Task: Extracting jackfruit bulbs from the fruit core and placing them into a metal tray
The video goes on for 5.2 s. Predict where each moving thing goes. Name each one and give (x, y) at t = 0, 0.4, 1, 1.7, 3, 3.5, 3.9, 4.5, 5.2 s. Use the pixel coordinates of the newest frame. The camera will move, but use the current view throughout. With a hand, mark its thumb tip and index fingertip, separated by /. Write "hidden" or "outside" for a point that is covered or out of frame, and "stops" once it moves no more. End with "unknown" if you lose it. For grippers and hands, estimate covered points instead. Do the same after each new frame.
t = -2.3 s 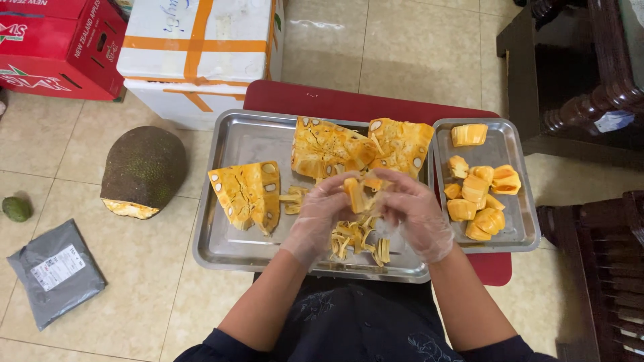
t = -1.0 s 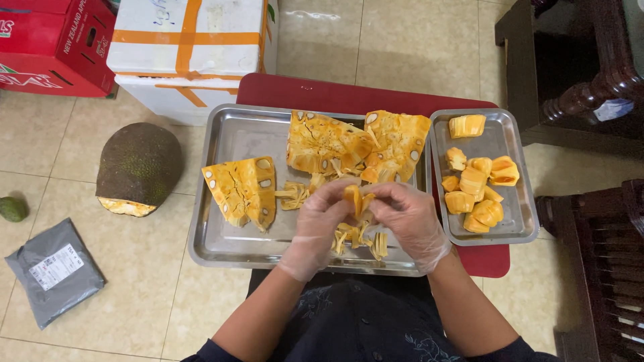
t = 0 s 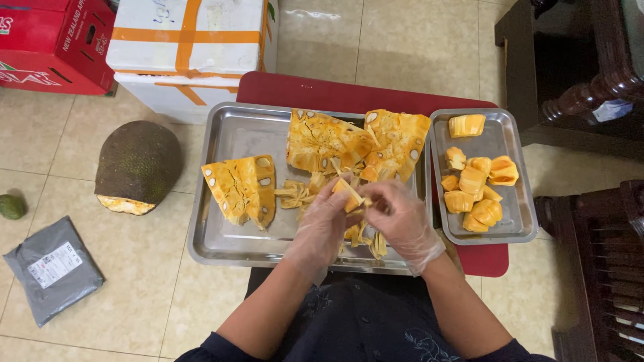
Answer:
small yellow jackfruit bulb: (347, 195) (351, 200) (359, 211) (336, 209) (337, 192) (371, 207) (493, 186) (492, 190) (491, 197)
plump yellow jackfruit bulb: hidden hidden hidden hidden hidden hidden hidden (316, 186) (339, 186)
left hand: (348, 190)/(349, 172) (353, 197)/(353, 180) (358, 208)/(371, 191) (329, 196)/(354, 193) (321, 179)/(339, 169) (359, 186)/(379, 185) (318, 177)/(310, 170) (308, 194)/(313, 181) (336, 201)/(334, 174)
right hand: (366, 201)/(365, 190) (363, 209)/(360, 196) (373, 221)/(367, 214) (392, 204)/(394, 206) (356, 231)/(356, 214) (356, 219)/(364, 204) (482, 195)/(497, 180) (432, 191)/(435, 180) (357, 199)/(357, 174)

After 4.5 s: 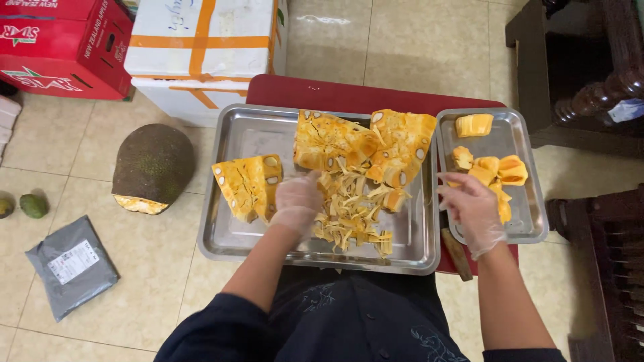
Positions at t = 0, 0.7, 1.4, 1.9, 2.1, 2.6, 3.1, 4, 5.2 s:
plump yellow jackfruit bulb: (324, 184) (346, 182) (355, 202) (358, 203) (361, 196) (355, 186) (352, 189) (346, 178) (352, 191)
left hand: (316, 192)/(321, 180) (342, 195)/(340, 169) (368, 208)/(365, 195) (364, 215)/(369, 198) (359, 210)/(363, 183) (353, 196)/(349, 173) (357, 201)/(349, 183) (337, 184)/(344, 172) (347, 195)/(343, 183)
right hand: (439, 187)/(442, 177) (363, 194)/(363, 170) (367, 195)/(359, 196) (373, 195)/(362, 196) (385, 188)/(378, 182) (384, 185)/(386, 183) (368, 186)/(367, 179) (376, 193)/(375, 168) (372, 215)/(361, 184)

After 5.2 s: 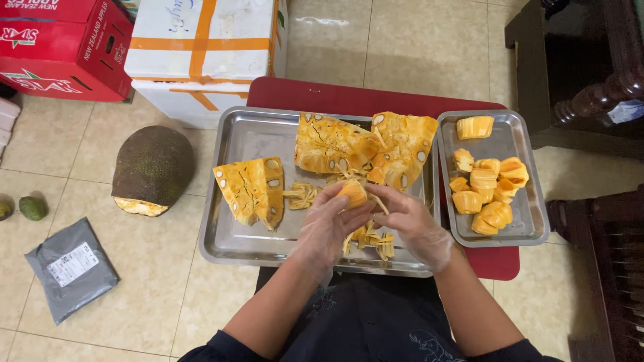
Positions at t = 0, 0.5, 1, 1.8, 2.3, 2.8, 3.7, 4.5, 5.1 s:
plump yellow jackfruit bulb: (352, 194) (360, 199) (355, 205) (374, 205) (371, 206) (364, 211) (364, 204) (364, 206) (369, 209)
left hand: (347, 198)/(343, 186) (358, 202)/(354, 187) (348, 201)/(359, 198) (374, 216)/(373, 192) (375, 213)/(375, 197) (361, 200)/(366, 203) (357, 200)/(369, 184) (357, 204)/(364, 187) (365, 205)/(374, 188)
right hand: (372, 218)/(361, 187) (368, 212)/(372, 215) (379, 197)/(388, 198) (381, 202)/(380, 197) (392, 207)/(395, 204) (379, 207)/(380, 199) (383, 207)/(382, 206) (374, 219)/(379, 209) (390, 208)/(390, 209)

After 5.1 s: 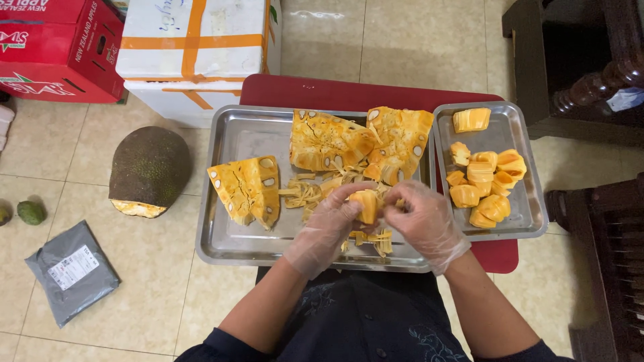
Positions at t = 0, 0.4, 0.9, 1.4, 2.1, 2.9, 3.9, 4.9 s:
plump yellow jackfruit bulb: (365, 206) (375, 226) (345, 180) (357, 186) (499, 183) (492, 193) stops
jackfruit bulb with pale fibers: hidden hidden hidden (393, 196) (393, 196) (390, 201) (355, 176) (362, 195)
left hand: (361, 202)/(369, 184) (369, 227)/(375, 171) (344, 183)/(345, 170) (354, 187)/(357, 177) (363, 198)/(328, 169) (316, 190)/(311, 184) (358, 177)/(350, 161) (360, 194)/(360, 163)
right hand: (387, 204)/(387, 205) (368, 204)/(371, 191) (379, 209)/(373, 185) (394, 207)/(401, 171) (484, 190)/(507, 162) (388, 204)/(399, 189) (361, 188)/(369, 180) (381, 189)/(380, 186)

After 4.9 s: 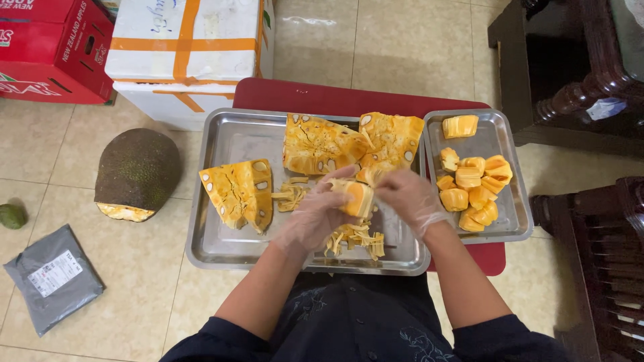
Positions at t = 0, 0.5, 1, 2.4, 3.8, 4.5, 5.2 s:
jackfruit bulb with pale fibers: (355, 198) (350, 186) (352, 187) (359, 202) (359, 215) (354, 205) (357, 206)
left hand: (353, 197)/(353, 167) (348, 190)/(342, 171) (352, 190)/(344, 171) (351, 203)/(340, 175) (359, 216)/(344, 162) (347, 209)/(329, 162) (350, 207)/(333, 166)
right hand: (373, 193)/(372, 190) (357, 200)/(364, 190) (360, 199)/(364, 189) (381, 191)/(380, 190) (370, 204)/(369, 201) (367, 207)/(365, 199) (367, 208)/(369, 200)

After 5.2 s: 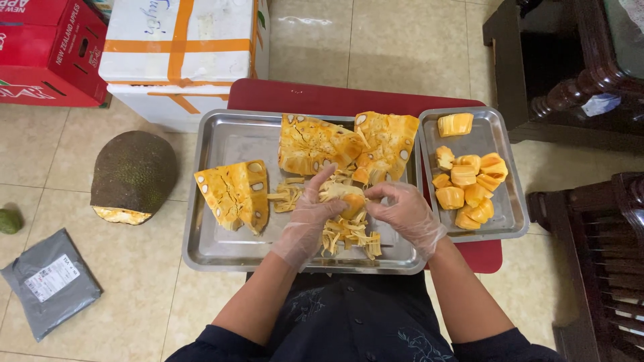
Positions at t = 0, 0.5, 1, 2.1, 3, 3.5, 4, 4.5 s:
jackfruit bulb with pale fibers: (351, 204) (352, 203) (347, 199) (348, 190) (351, 193) (349, 206) (334, 193) (330, 188)
left hand: (345, 205)/(328, 165) (350, 204)/(331, 164) (339, 194)/(335, 178) (343, 188)/(331, 175) (367, 204)/(353, 179) (344, 209)/(354, 190) (327, 196)/(332, 175) (335, 200)/(327, 172)
right hand: (363, 207)/(364, 198) (368, 203)/(368, 198) (364, 205)/(360, 205) (357, 201)/(359, 197) (366, 205)/(362, 201) (385, 187)/(386, 188) (380, 201)/(379, 199) (380, 195)/(385, 174)

